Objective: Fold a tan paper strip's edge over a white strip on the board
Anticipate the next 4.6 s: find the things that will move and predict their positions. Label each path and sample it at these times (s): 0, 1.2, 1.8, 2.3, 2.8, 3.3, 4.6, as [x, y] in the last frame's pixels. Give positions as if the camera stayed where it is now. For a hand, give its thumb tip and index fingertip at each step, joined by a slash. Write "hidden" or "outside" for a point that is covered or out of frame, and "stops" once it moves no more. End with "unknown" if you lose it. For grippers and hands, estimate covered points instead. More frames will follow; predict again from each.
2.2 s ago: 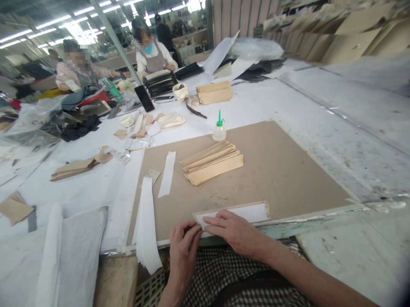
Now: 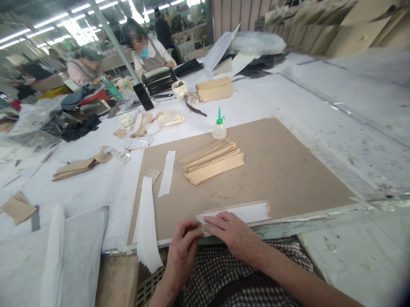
left hand: [193, 236]/[203, 233] [195, 219]/[196, 217] [196, 220]/[199, 214] [197, 220]/[199, 214] [196, 224]/[199, 218] [198, 226]/[204, 218] [204, 226]/[195, 206]
right hand: [220, 235]/[203, 226] [215, 231]/[202, 220] [214, 231]/[202, 220] [214, 231]/[202, 220] [214, 230]/[202, 220] [214, 230]/[202, 220] [209, 227]/[209, 217]

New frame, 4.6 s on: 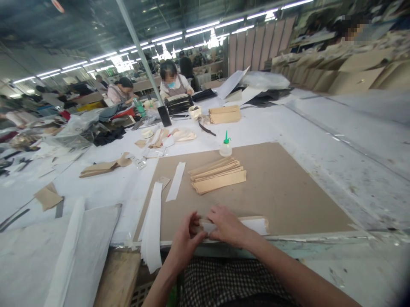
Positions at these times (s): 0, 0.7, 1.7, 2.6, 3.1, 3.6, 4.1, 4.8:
tan paper strip with white strip lining: [231, 226] [223, 227] [221, 224] [223, 224] [234, 225] [239, 227] [242, 226] [236, 228]
left hand: [204, 232]/[198, 213] [199, 226]/[197, 224] [194, 219]/[197, 222] [205, 225]/[209, 220] [211, 231]/[221, 218] [234, 228]/[237, 221] [233, 224]/[234, 224] [258, 217]/[260, 218]
right hand: [208, 234]/[210, 225] [211, 225]/[208, 222] [210, 219]/[205, 220] [227, 220]/[220, 218] [246, 222]/[238, 218] [251, 223]/[243, 218] [254, 222]/[249, 221] [273, 235]/[261, 223]

